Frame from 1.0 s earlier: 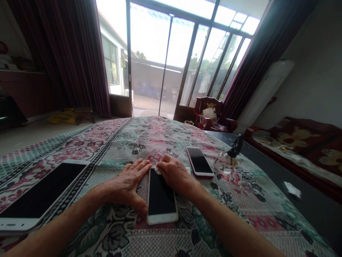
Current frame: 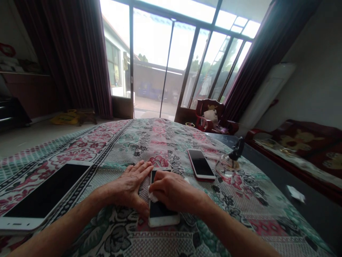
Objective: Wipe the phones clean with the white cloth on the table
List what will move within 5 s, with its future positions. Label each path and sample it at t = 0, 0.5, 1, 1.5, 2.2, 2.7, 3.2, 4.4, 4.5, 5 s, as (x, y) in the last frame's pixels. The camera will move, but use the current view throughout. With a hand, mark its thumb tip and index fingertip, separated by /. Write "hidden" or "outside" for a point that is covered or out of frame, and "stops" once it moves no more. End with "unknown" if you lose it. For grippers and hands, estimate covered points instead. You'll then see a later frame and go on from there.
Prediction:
white smartphone with black screen: (163, 198) (164, 197) (158, 183) stops
small white wiping cloth: (153, 196) (166, 173) (168, 166) (158, 182) (161, 184) (171, 170) (152, 196) (161, 165) (160, 165) (158, 167)
left hand: (147, 218)/(153, 166) (150, 231)/(157, 171) (141, 202)/(149, 166) (141, 202)/(152, 171) (139, 197)/(152, 172) (137, 196)/(150, 174) (137, 197)/(150, 175) (137, 197)/(145, 177) (137, 197)/(145, 175) (137, 197)/(145, 174)
right hand: (155, 191)/(157, 197) (168, 170)/(165, 174) (169, 164)/(168, 165) (159, 183)/(162, 188) (163, 184)/(166, 189) (173, 168)/(175, 173) (156, 197)/(157, 199) (164, 164)/(164, 166) (160, 167)/(161, 169) (161, 169)/(159, 169)

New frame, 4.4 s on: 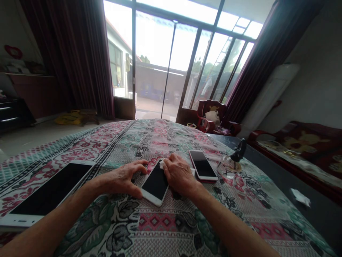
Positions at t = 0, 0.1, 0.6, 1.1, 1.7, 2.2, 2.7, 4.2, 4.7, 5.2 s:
small white wiping cloth: (162, 165) (161, 166) (159, 167) (156, 171) (152, 177) (149, 181) (148, 186) (151, 202) (150, 203) (155, 199)
left hand: (138, 197)/(146, 177) (138, 197)/(146, 175) (138, 197)/(147, 174) (139, 198)/(147, 174) (138, 197)/(148, 172) (134, 196)/(149, 172) (134, 196)/(150, 172) (137, 201)/(149, 172) (139, 201)/(151, 169) (139, 200)/(152, 169)
right hand: (165, 164)/(166, 166) (162, 167)/(163, 169) (162, 169)/(161, 169) (158, 171)/(157, 172) (153, 176)/(152, 177) (153, 182)/(151, 184) (152, 186)/(149, 189) (157, 198)/(149, 201) (156, 200)/(148, 203) (159, 198)/(152, 201)

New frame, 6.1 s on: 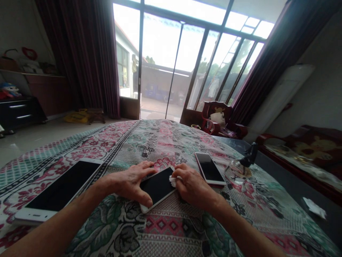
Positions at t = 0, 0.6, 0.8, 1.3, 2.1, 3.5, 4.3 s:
small white wiping cloth: (173, 181) (169, 175) (176, 173) (176, 177) (175, 171) (176, 183) (179, 193)
left hand: (149, 208)/(157, 170) (151, 211)/(156, 181) (144, 208)/(153, 182) (163, 203)/(163, 179) stops
right hand: (179, 179)/(172, 181) (171, 172)/(171, 179) (179, 170)/(176, 174) (180, 177)/(177, 179) (179, 172)/(175, 172) (177, 180)/(179, 188) (179, 191)/(180, 200)

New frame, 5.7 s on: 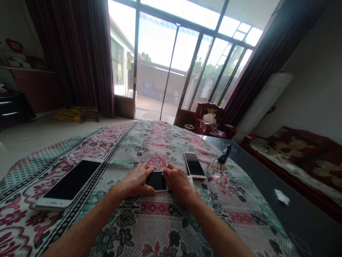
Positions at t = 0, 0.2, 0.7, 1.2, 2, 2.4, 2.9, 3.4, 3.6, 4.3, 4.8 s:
small white wiping cloth: (165, 173) (166, 180) (165, 171) (164, 174) (167, 186) (168, 186) (165, 175) (163, 179) (162, 175) (158, 184) (149, 180)
left hand: (153, 192)/(154, 174) (153, 192)/(155, 174) (153, 192)/(155, 175) (152, 192)/(154, 174) (151, 194)/(154, 172) (137, 194)/(142, 172) (137, 194)/(142, 174) stops
right hand: (164, 172)/(165, 177) (166, 182)/(167, 188) (165, 173)/(166, 178) (165, 173)/(166, 179) (170, 187)/(165, 189) (171, 185)/(168, 187) (166, 174)/(167, 179) (165, 179)/(166, 183) (164, 176)/(164, 180) (161, 183)/(161, 188) (151, 182)/(152, 185)

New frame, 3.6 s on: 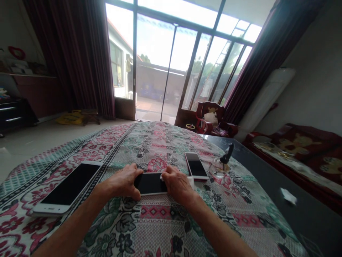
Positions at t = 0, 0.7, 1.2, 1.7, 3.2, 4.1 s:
small white wiping cloth: (162, 177) (158, 186) (149, 183) (145, 186) (148, 177) (146, 179)
left hand: (138, 198)/(142, 177) (138, 198)/(142, 176) (138, 198)/(142, 178) (137, 197)/(143, 177) (132, 195)/(141, 174) (131, 195)/(137, 178)
right hand: (164, 178)/(165, 182) (161, 186)/(162, 191) (151, 185)/(152, 188) (147, 187)/(148, 190) (148, 177)/(150, 181) (148, 181)/(148, 184)

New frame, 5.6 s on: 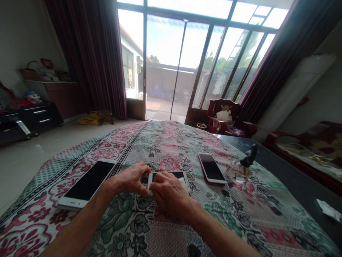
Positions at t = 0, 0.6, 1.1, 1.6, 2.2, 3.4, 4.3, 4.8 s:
small white wiping cloth: (152, 191) (154, 191) (152, 195) (153, 195) (160, 194) (149, 192) (174, 190) (170, 190)
left hand: (146, 195)/(150, 177) (144, 194)/(150, 178) (144, 193)/(150, 177) (144, 193)/(150, 177) (144, 193)/(149, 178) (144, 190)/(150, 177) (147, 186)/(149, 177) (148, 186)/(150, 176)
right hand: (152, 192)/(155, 195) (156, 192)/(158, 198) (155, 197)/(157, 201) (156, 198)/(159, 203) (163, 196)/(167, 202) (151, 192)/(153, 196) (176, 190)/(178, 197) (172, 190)/(175, 196)

